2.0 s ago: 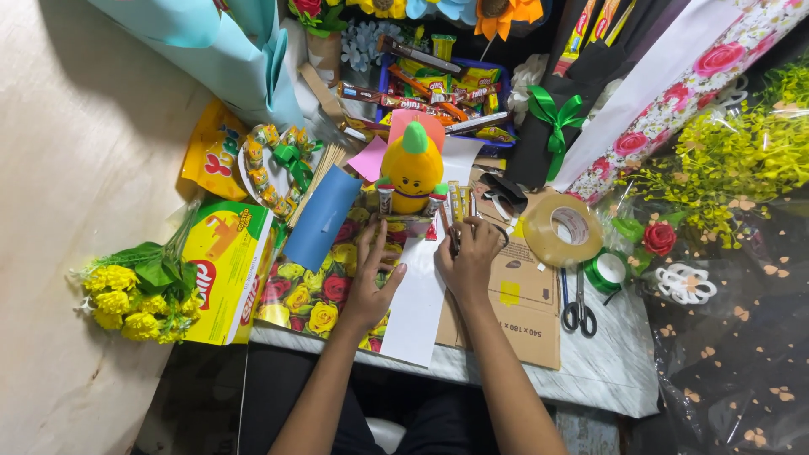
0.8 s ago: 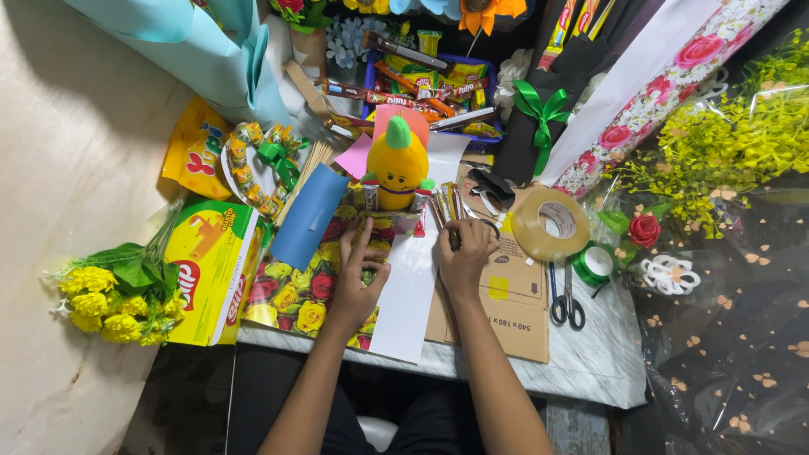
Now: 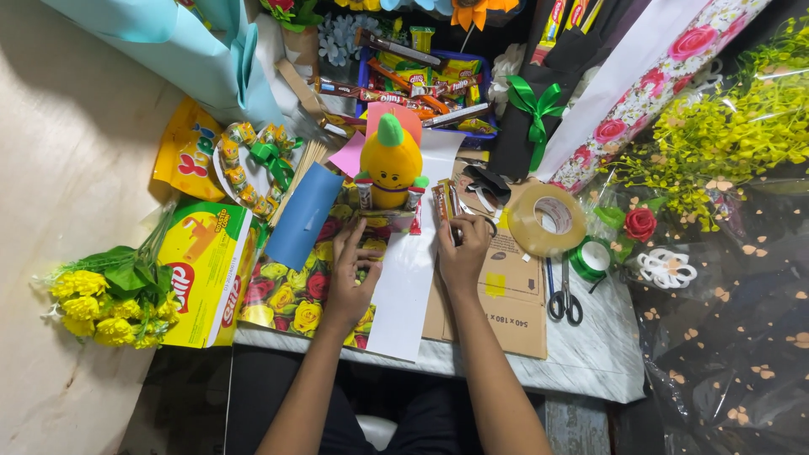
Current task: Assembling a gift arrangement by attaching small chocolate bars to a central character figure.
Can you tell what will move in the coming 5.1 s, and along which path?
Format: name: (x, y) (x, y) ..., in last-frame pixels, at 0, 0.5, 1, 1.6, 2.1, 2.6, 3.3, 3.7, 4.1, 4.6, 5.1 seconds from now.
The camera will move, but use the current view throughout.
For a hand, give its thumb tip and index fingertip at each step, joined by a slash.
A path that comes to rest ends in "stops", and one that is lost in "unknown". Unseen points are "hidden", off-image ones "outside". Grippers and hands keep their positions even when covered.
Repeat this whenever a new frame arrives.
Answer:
brown chocolate bar: (416, 220) (416, 220) (416, 220) (418, 215) (403, 228) (399, 241) (393, 223) (391, 217) (391, 224) (457, 215) (439, 258)
red and white wrapped chocolate bar: hidden hidden hidden hidden hidden (424, 208) (456, 92) (432, 104) stops
left hand: (377, 264)/(363, 219) (347, 257)/(343, 253) (415, 264)/(420, 245) (431, 239)/(433, 232) (398, 257)/(406, 248) (396, 263)/(401, 254) (387, 244)/(391, 236) (382, 241)/(367, 239) (385, 237)/(369, 229) (382, 248)/(380, 240) (408, 257)/(410, 254)
right hand: (446, 221)/(448, 226) (475, 218)/(474, 215) (482, 225)/(485, 216) (465, 228)/(461, 217) (442, 233)/(445, 231) (421, 234)/(421, 229) (469, 129)/(495, 118) (440, 170)/(444, 152) (396, 207)/(383, 190) (491, 221)/(498, 217) (464, 264)/(468, 251)

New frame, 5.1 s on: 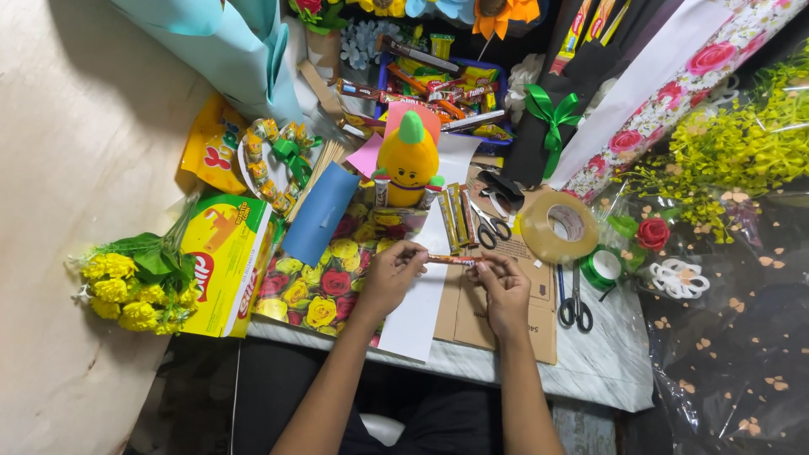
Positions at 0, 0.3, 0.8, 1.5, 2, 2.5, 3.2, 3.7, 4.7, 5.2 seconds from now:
brown chocolate bar: (453, 260) (439, 239) (429, 233) (430, 234) (419, 227) (403, 228) (363, 224) (373, 214) stops
brown chocolate bar: (468, 215) (468, 215) (468, 215) (466, 231) (462, 233) (466, 234) (425, 203) hidden hidden hidden
left hand: (425, 256)/(426, 254) (407, 248)/(406, 243) (401, 249)/(395, 250) (404, 249)/(397, 229) (399, 252)/(407, 241) (389, 255)/(405, 250) (381, 248)/(381, 243) (374, 238)/(380, 224) stops
right hand: (479, 266)/(483, 254) (486, 263)/(486, 247) (445, 264)/(464, 235) (477, 260)/(484, 253) (477, 264)/(478, 254) (479, 266)/(482, 255) (453, 210)/(449, 196) (414, 184)/(410, 173) (404, 189)/(398, 188) (406, 188)/(398, 186)

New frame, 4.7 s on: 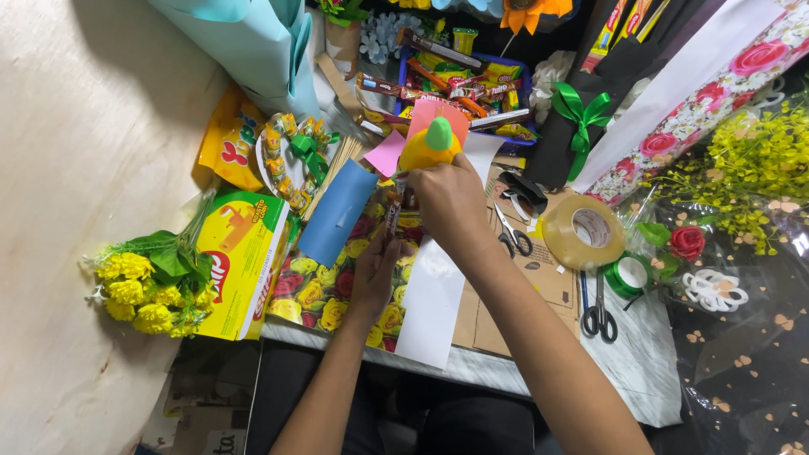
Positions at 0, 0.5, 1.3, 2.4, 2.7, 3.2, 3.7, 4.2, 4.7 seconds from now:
brown chocolate bar: (392, 217) (395, 216) (405, 222) (392, 245) (410, 233) (447, 185) (441, 192) hidden hidden
left hand: (393, 243)/(390, 222) (394, 244)/(393, 223) (404, 244)/(413, 232) (386, 244)/(406, 239) (406, 240)/(407, 227) (414, 199)/(399, 188) (419, 189)/(407, 191) (411, 188)/(408, 178) (411, 190)/(407, 173)
right hand: (423, 190)/(416, 189) (425, 189)/(416, 187) (412, 206)/(406, 196) (398, 235)/(396, 231) (419, 230)/(415, 227) (468, 171)/(463, 172) (452, 184)/(449, 182) (445, 193)/(438, 194) (443, 193)/(438, 191)

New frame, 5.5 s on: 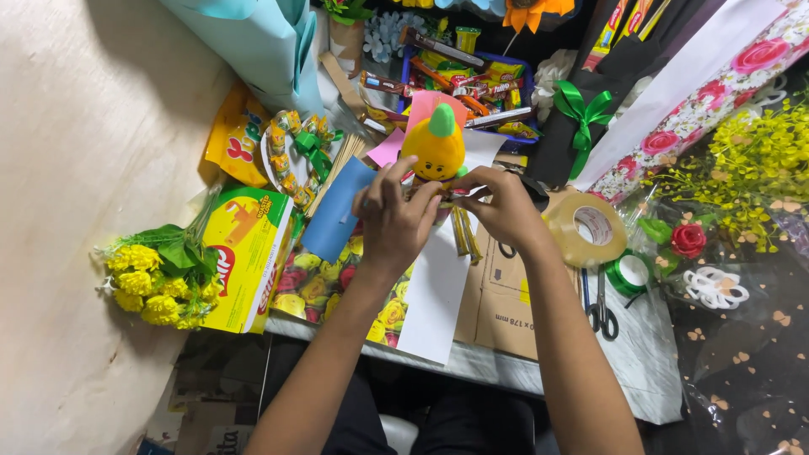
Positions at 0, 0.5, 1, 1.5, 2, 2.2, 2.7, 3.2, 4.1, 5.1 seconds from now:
brown chocolate bar with red and white end: (455, 192) (460, 180) (456, 182) (451, 180) (453, 173) (457, 172) (455, 176) (453, 185) (454, 171) (455, 170)
left hand: (436, 194)/(435, 190) (440, 183)/(441, 188) (435, 189)/(436, 200) (424, 205)/(373, 137) (428, 214)/(381, 153) (432, 207)/(387, 177) (429, 186)/(428, 180) (435, 180)/(427, 175) (435, 186)/(444, 170) (439, 180)/(440, 168)
right hand: (457, 202)/(452, 187) (468, 187)/(458, 171) (457, 189)/(449, 176) (451, 186)/(449, 177) (451, 177)/(451, 175) (453, 178)/(454, 176) (451, 185)/(452, 180) (445, 196)/(445, 182) (449, 182)/(446, 165) (449, 181)/(454, 180)

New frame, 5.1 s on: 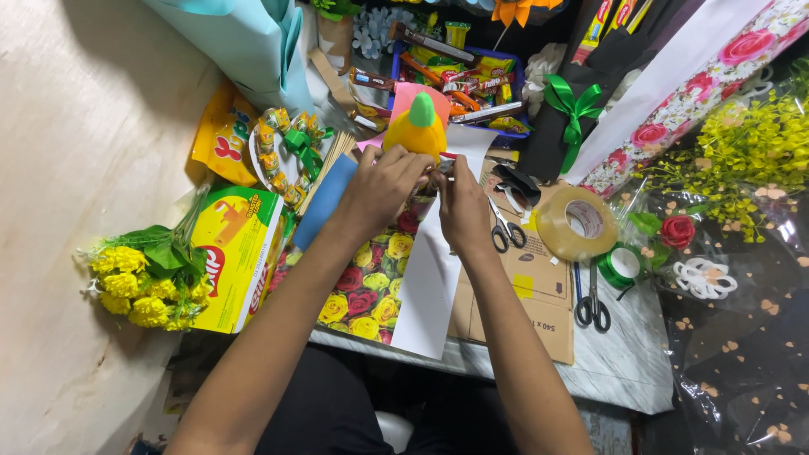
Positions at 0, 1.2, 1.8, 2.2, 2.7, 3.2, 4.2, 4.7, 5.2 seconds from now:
left hand: (429, 177)/(429, 164) (429, 179)/(430, 166) (428, 182)/(428, 172) (426, 172)/(428, 165) (421, 187)/(425, 169) (419, 187)/(429, 157) (426, 180)/(425, 174) (424, 179)/(423, 179) (409, 192)/(410, 194)

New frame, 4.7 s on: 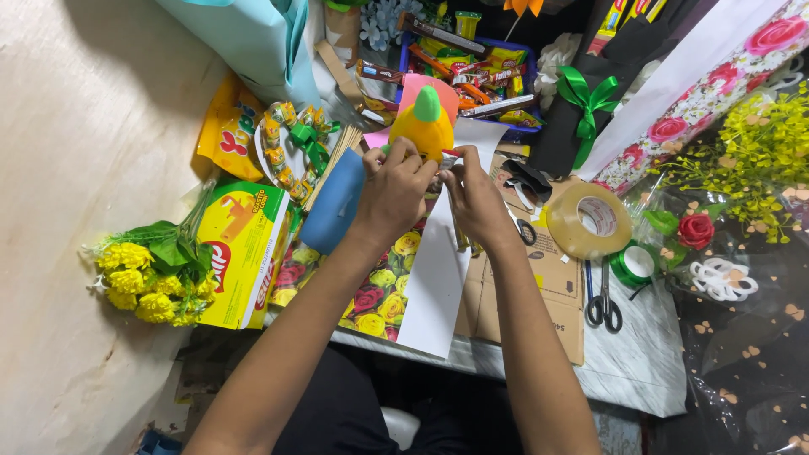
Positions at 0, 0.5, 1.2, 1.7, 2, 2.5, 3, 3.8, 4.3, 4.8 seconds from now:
yellow plush toy with green tip: (421, 128) (421, 129) (426, 123) (426, 120) (424, 128) (430, 131) (423, 139) (433, 134) stops
brown chocolate bar with red and white end: (450, 159) (444, 169) (443, 164) (450, 152) (450, 154) (452, 161) (469, 147) (479, 148) (493, 148) (465, 161)
left hand: (433, 175)/(431, 175) (417, 188)/(418, 190) (417, 173)/(423, 183) (431, 161)/(425, 168) (431, 181)/(436, 173) (420, 153)/(430, 131) (398, 144)/(414, 127) (444, 206)/(376, 121) (438, 204)/(406, 126) (437, 199)/(405, 123)
right hand: (443, 175)/(447, 160) (436, 182)/(446, 167) (439, 183)/(444, 172) (449, 173)/(451, 152) (450, 176)/(451, 153) (453, 178)/(453, 156) (471, 160)/(481, 138) (484, 159)/(486, 141) (499, 152)/(498, 139) (469, 172)/(466, 162)

